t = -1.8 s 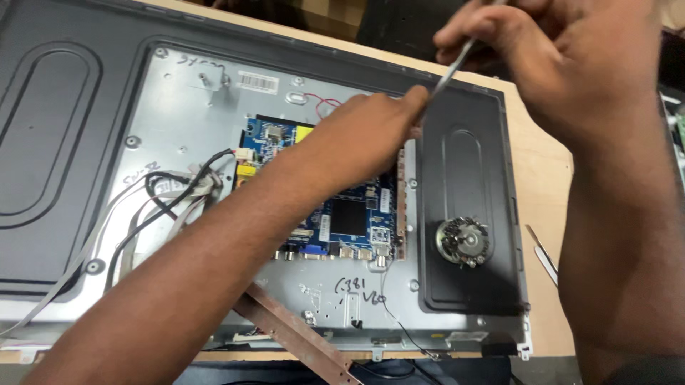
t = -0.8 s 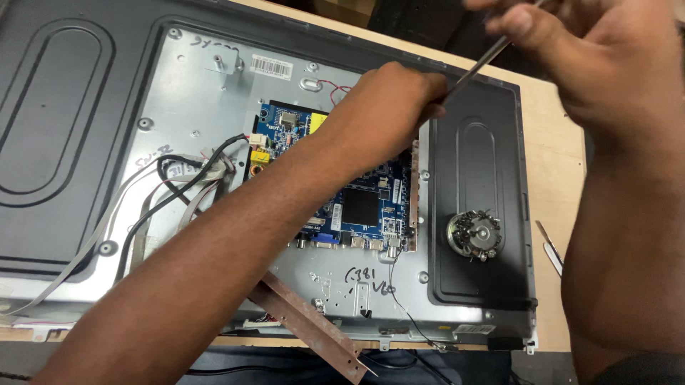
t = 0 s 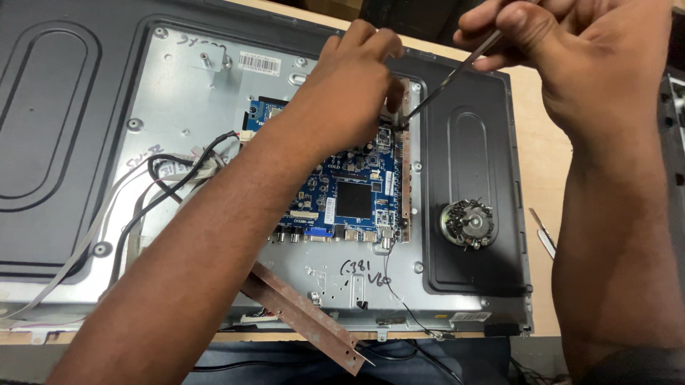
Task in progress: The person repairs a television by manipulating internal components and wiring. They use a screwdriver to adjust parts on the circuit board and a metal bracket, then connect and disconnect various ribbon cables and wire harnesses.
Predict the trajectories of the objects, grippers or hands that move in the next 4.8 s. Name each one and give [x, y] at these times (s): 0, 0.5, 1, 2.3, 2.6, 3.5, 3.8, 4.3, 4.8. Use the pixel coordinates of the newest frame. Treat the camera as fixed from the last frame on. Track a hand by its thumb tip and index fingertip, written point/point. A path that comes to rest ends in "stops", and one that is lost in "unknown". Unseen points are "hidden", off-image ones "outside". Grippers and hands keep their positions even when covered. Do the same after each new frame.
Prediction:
red-handled screwdriver: [512, 21] [652, 200] [566, 268] [570, 269] [571, 268] [570, 269] [571, 268] [573, 264] [574, 263]
left hand: [367, 112]/[391, 107] [382, 98]/[377, 95] [386, 98]/[376, 102] [380, 110]/[386, 110] [371, 108]/[376, 110] [375, 112]/[385, 110] [370, 110]/[383, 116] [369, 116]/[370, 116] [371, 121]/[376, 119]
right hand: [514, 2]/[503, 20] [647, 213]/[609, 200] [557, 272]/[540, 260] [558, 269]/[544, 261] stops

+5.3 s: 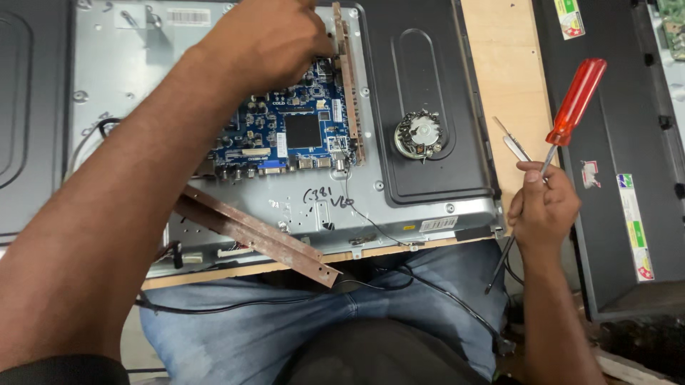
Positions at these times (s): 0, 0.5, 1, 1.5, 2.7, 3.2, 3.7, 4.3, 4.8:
red-handled screwdriver: [546, 166] [538, 160] [532, 159] [529, 164] [527, 164] [526, 166] [523, 163] [522, 165] [528, 165]
brown metal bracket with port holes: [242, 227] [242, 227] [240, 231] [249, 185] [248, 170] [260, 180] [251, 178] [252, 186] [258, 177]
left hand: [303, 53]/[325, 54] [297, 42]/[329, 44] [266, 260]/[294, 238] [295, 182]/[305, 168] [298, 162]/[294, 150] [323, 186]/[320, 169] [374, 215]/[355, 186] [365, 210]/[368, 181] [324, 104]/[332, 85]
right hand: [531, 170]/[520, 169] [525, 166]/[514, 164] [518, 165]/[507, 163] [514, 169]/[504, 167] stops

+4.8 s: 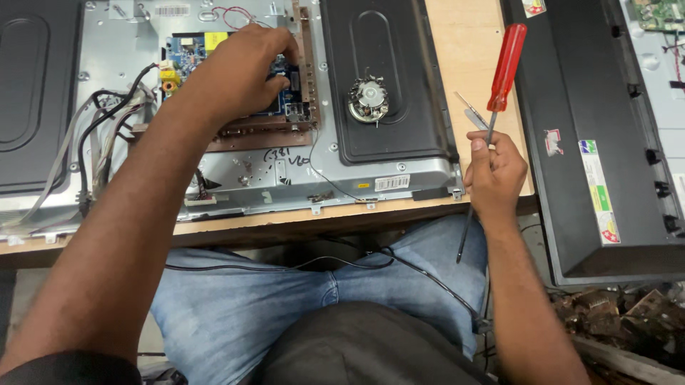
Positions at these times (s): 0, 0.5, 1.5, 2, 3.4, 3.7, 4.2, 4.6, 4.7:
red-handled screwdriver: [490, 132] [488, 132] [490, 134] [564, 134] [478, 58] [423, 45] [387, 25] [378, 18] [361, 11]
brown metal bracket with port holes: [223, 136] [223, 136] [223, 136] [223, 136] [204, 140] stops
small screw: hidden hidden [377, 102] [330, 181] [306, 164] [282, 131] [264, 123] stops
left hand: [284, 80]/[288, 63] [344, 121]/[351, 103] [375, 109]/[370, 102] [315, 186]/[326, 172] [283, 155]/[274, 118] [281, 147]/[276, 115] [274, 143]/[274, 110] stops
right hand: [474, 140]/[470, 139] [473, 142]/[468, 141] [475, 143]/[470, 143] [557, 145]/[552, 132] [424, 83]/[492, 28] [377, 73]/[429, 23] [349, 59]/[382, 5] [333, 49]/[358, 1] [324, 55]/[340, 36]

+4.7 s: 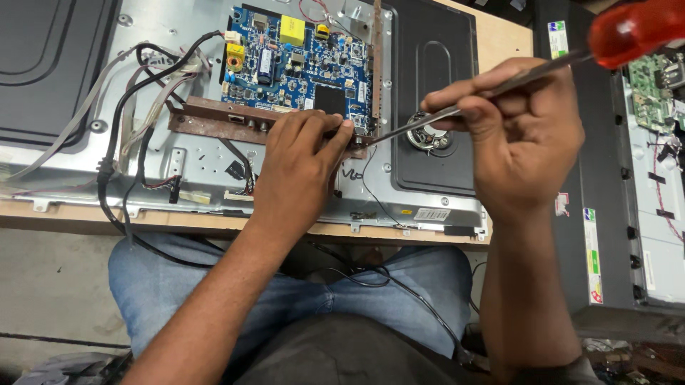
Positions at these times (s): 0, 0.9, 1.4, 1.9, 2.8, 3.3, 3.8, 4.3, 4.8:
red-handled screwdriver: [535, 73] [526, 45] [544, 62] [523, 53] [527, 49] [619, 137] [506, 153] [507, 154] [503, 161]
brown metal bracket with port holes: [263, 126] [265, 125] [262, 124] [265, 128] [269, 128] [272, 151] stops
bundle of ribbon cables and wire harnesses: [166, 80] [166, 80] [166, 80] [166, 80] [166, 80] [166, 80] [166, 80] [122, 97] [118, 92]
small screw: [365, 144] [369, 158] [371, 168] [374, 173] [376, 163] hidden hidden hidden hidden
left hand: [340, 153]/[350, 122] [342, 154]/[350, 124] [334, 135]/[351, 126] [342, 139]/[352, 126] [345, 135]/[354, 122] [239, 140]/[258, 120] [81, 214]/[80, 199] [140, 170]/[135, 171] [130, 120]/[105, 143]
right hand: [473, 97]/[491, 84] [465, 82]/[485, 31] [466, 89]/[501, 34] [482, 84]/[498, 39] [449, 80]/[463, 71] [601, 160]/[615, 128] [503, 180]/[514, 154] [501, 180]/[506, 158] [499, 182]/[504, 162]

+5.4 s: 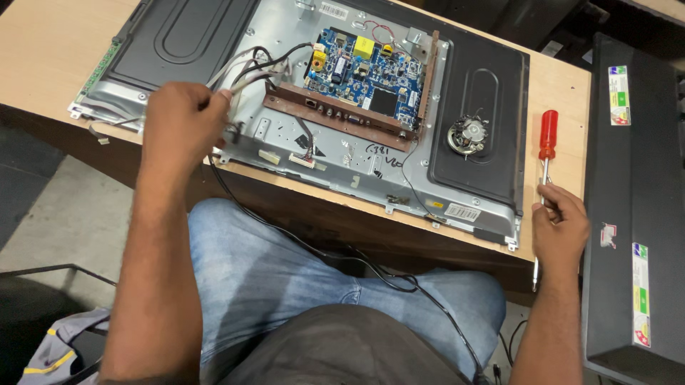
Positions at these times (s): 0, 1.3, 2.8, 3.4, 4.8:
bundle of ribbon cables and wire harnesses: [238, 86] [266, 50] [277, 88] [276, 83] [260, 63]
left hand: [227, 92]/[222, 118] outside/[186, 12] [319, 170]/[310, 157] [288, 150]/[290, 149] [246, 16]/[240, 24]

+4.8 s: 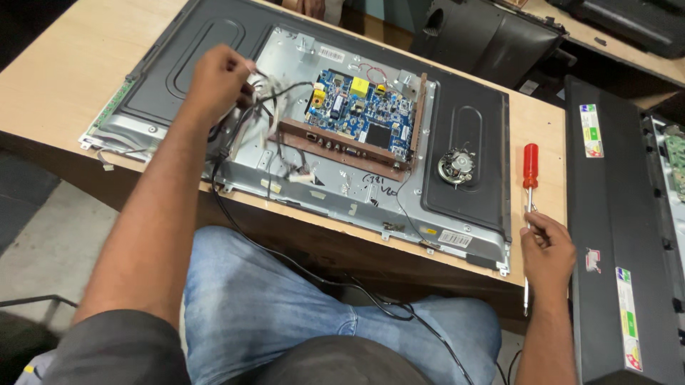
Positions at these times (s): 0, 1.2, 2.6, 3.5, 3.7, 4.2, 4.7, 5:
brown metal bracket with port holes: [341, 150] [341, 150] [341, 150] [341, 150] [341, 150] [341, 150] [334, 143] [330, 139]
bundle of ribbon cables and wire harnesses: [262, 102] [261, 116] [258, 119] [259, 118] [258, 120] [239, 112] [250, 113] [247, 112]
left hand: [251, 62]/[245, 68] [254, 106]/[283, 104] [270, 119]/[268, 107] [269, 117]/[264, 111] [269, 113]/[258, 108] [259, 124]/[267, 113] [265, 128]/[274, 115] [266, 120]/[273, 111]
right hand: [525, 229]/[528, 214] [529, 225]/[532, 213] [526, 223]/[529, 211] [528, 224]/[532, 211] [529, 225]/[532, 212] [437, 181]/[433, 162] [277, 171]/[276, 141] [276, 175]/[276, 141]

